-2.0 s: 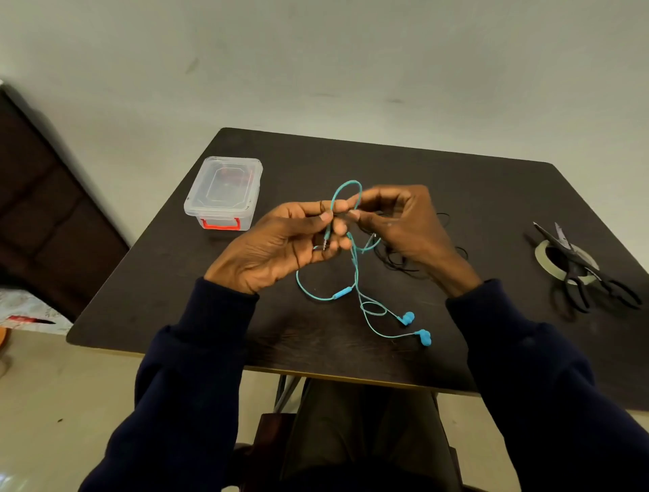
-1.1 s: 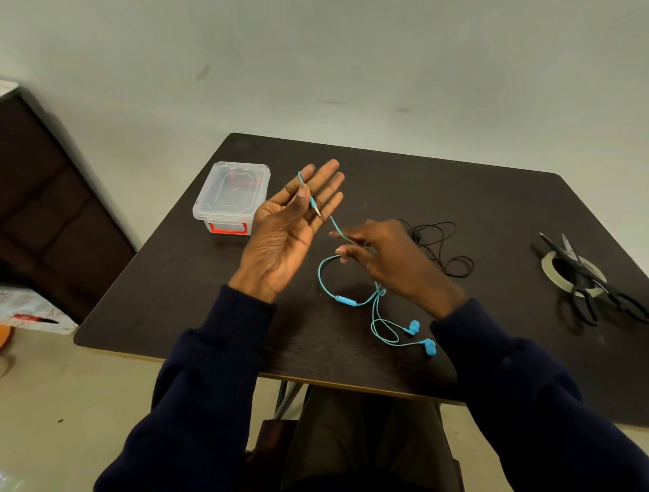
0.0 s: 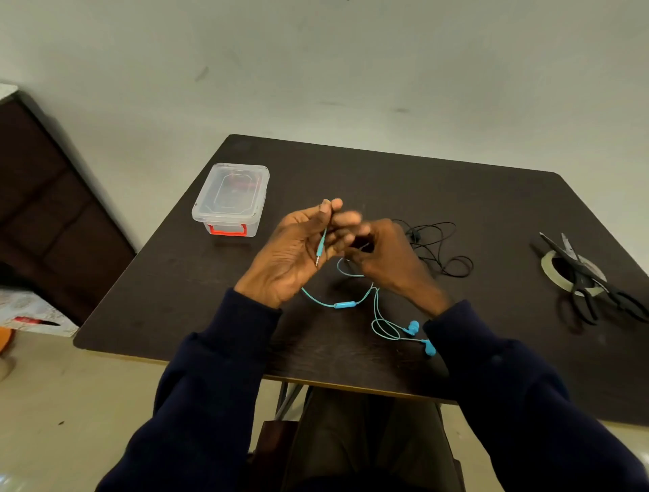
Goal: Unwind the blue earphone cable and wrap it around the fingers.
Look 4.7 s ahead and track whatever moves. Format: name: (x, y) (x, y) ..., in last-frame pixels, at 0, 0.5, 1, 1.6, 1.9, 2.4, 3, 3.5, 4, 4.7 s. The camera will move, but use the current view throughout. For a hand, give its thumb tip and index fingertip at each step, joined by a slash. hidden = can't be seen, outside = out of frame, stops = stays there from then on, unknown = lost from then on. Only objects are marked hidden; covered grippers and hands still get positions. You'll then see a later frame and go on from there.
blue earphones: (350, 274) (346, 270) (365, 287) (353, 268) (328, 253) (329, 262) (345, 271) (317, 251) (338, 241) (307, 241)
left hand: (327, 208)/(342, 210) (308, 193)/(314, 174) (331, 230)/(345, 250) (312, 194)/(313, 192) (269, 176)/(269, 158) (313, 200)/(329, 199) (332, 209)/(345, 220) (301, 201)/(317, 189) (336, 212)/(355, 233) (312, 200)/(323, 194)
right hand: (338, 252)/(335, 247) (345, 253)/(330, 245) (348, 238)/(348, 231) (351, 220)/(338, 215) (353, 270)/(324, 255) (329, 258)/(327, 256) (354, 212)/(344, 219) (322, 260)/(329, 273) (353, 202)/(346, 202) (317, 265)/(325, 283)

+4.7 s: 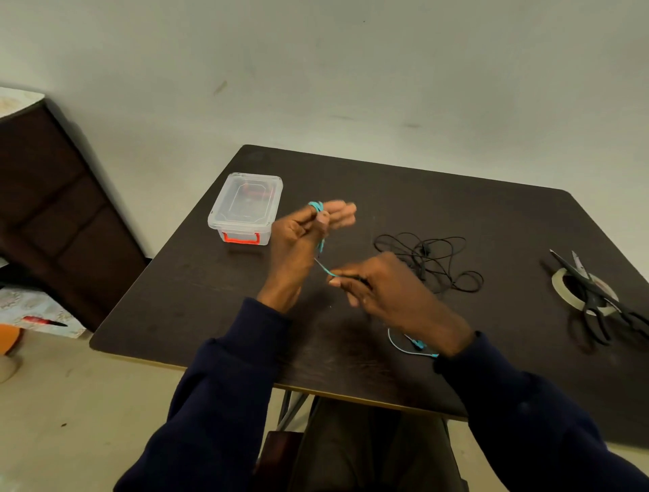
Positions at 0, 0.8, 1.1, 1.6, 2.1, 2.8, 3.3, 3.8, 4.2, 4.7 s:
blue earphones: (320, 252) (330, 239) (325, 232) (349, 261) (343, 246) (352, 263) (366, 256) (352, 240) (337, 244) (343, 244)
left hand: (327, 212)/(337, 206) (323, 210)/(339, 197) (320, 207)/(337, 190) (354, 221)/(370, 265) (332, 216)/(344, 217) (346, 219)/(363, 263) (362, 251)/(363, 280) (344, 232)/(341, 258) (328, 229)/(323, 238) (323, 212)/(310, 236)
right hand: (330, 276)/(337, 294) (356, 236)/(347, 245) (328, 275)/(333, 294) (359, 248)/(362, 246) (363, 245)/(353, 252) (356, 268)/(349, 264) (382, 236)/(376, 231) (392, 235)/(385, 234) (389, 241)/(384, 230) (350, 263)/(343, 250)

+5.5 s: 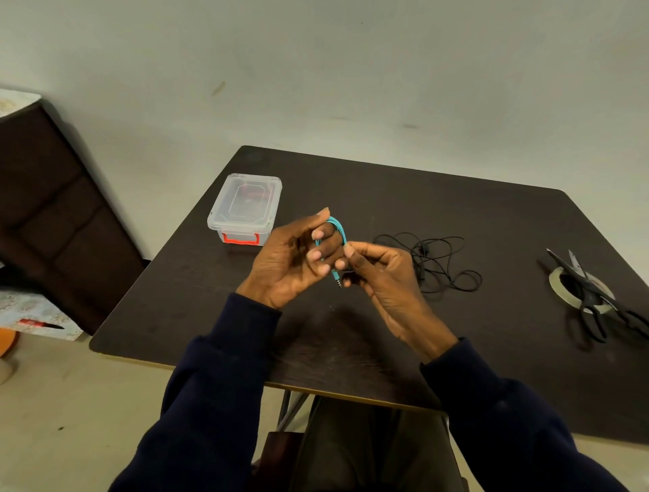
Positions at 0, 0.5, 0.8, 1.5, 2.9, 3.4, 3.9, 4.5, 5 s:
blue earphones: (338, 246) (325, 247) (324, 238) (349, 243) (347, 261) (346, 262) (348, 266) (357, 262) (356, 245)
left hand: (328, 215)/(318, 241) (327, 211)/(328, 244) (326, 201)/(331, 236) (341, 210)/(348, 242) (347, 229)/(343, 255) (344, 225)/(342, 250) (350, 233)/(357, 258) (348, 233)/(346, 260) (345, 213)/(351, 242)
right hand: (347, 249)/(338, 246) (342, 251)/(335, 241) (340, 238)/(334, 226) (364, 243)/(362, 240) (379, 260)/(373, 246) (360, 256)/(356, 243) (356, 262)/(354, 258) (372, 262)/(362, 263) (373, 250)/(365, 242)

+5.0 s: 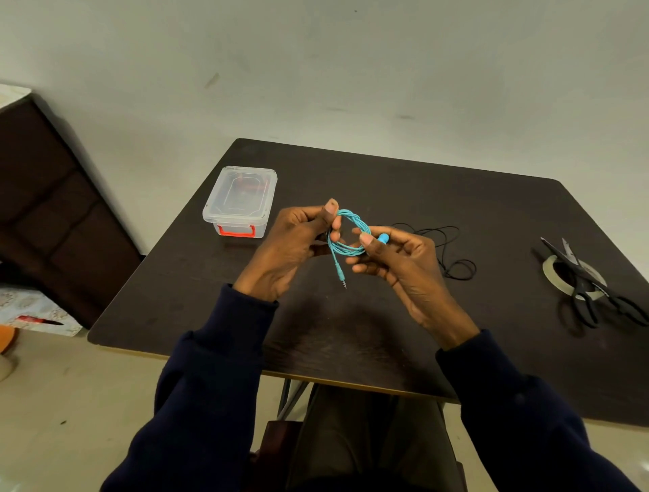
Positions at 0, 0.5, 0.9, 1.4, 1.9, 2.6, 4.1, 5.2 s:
right hand: (367, 239)/(360, 232) (357, 253)/(345, 237) (339, 272)/(326, 260) (342, 268)/(336, 259) (337, 263)/(336, 247) (344, 244)/(341, 240) (359, 246)/(368, 239) (367, 271)/(367, 260)

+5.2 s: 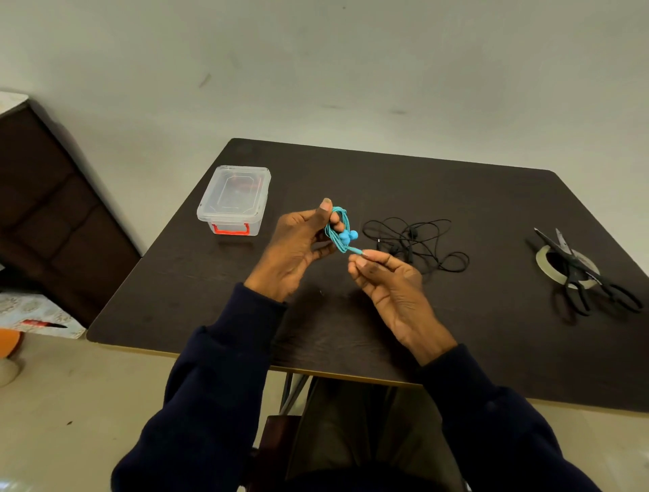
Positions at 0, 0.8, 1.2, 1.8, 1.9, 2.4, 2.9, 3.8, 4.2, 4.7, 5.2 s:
blue earphones: (340, 231) (369, 228) (373, 229) (378, 224) (378, 224) (376, 219) (382, 214) (388, 216) (390, 229) (374, 242) (398, 241)
left hand: (330, 202)/(340, 221) (365, 197)/(369, 224) (368, 195)/(371, 225) (375, 185)/(384, 217) (376, 184)/(385, 217) (373, 178)/(380, 210) (381, 171)/(389, 206) (385, 174)/(394, 209) (391, 190)/(395, 220) (376, 224)/(374, 230) (402, 227)/(396, 229)
right hand: (359, 265)/(359, 254) (371, 238)/(376, 221) (390, 242)/(385, 227) (391, 242)/(375, 226) (400, 236)/(377, 226) (398, 243)/(379, 222) (395, 246)/(387, 212) (417, 226)/(400, 207) (407, 225)/(399, 212) (386, 245)/(383, 236) (406, 242)/(403, 228)

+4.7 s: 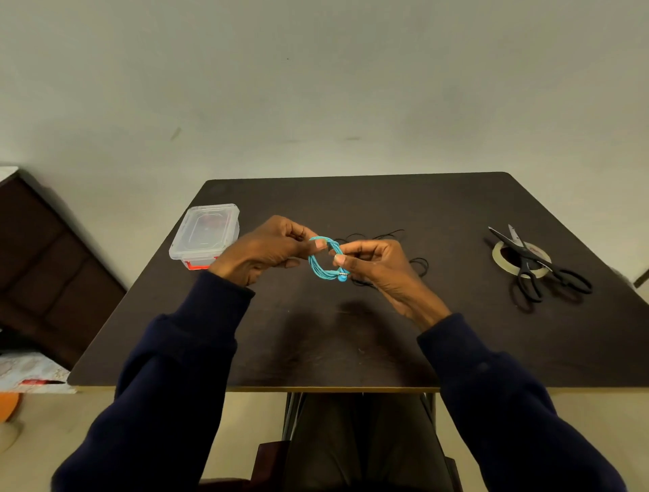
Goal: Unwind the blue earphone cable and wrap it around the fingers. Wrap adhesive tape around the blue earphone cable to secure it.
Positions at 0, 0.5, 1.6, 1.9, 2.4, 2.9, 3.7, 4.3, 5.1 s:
blue earphones: (327, 259) (348, 255) (409, 256) (403, 253) (391, 255) (349, 254) (288, 250) (314, 258) (307, 259)
black-handled scissors: (529, 257) (529, 257) (539, 256) (527, 258) (485, 277) (474, 275) stops
roll of adhesive tape: (521, 259) (521, 259) (521, 259) (521, 259) (521, 259) (467, 236) (347, 285) (347, 285) (341, 285)
left hand: (324, 242)/(324, 248) (347, 242)/(345, 245) (411, 225)/(410, 251) (405, 223)/(404, 248) (399, 234)/(395, 250) (352, 243)/(351, 251) (302, 259)/(297, 246) (333, 281)/(322, 254) (323, 279)/(318, 255)
right hand: (337, 260)/(336, 252) (355, 255)/(353, 243) (517, 254)/(543, 263) (505, 258)/(526, 261) (478, 263)/(498, 279) (480, 245)/(471, 242) (362, 258)/(348, 268) (356, 268)/(348, 265) (359, 278)/(351, 278)

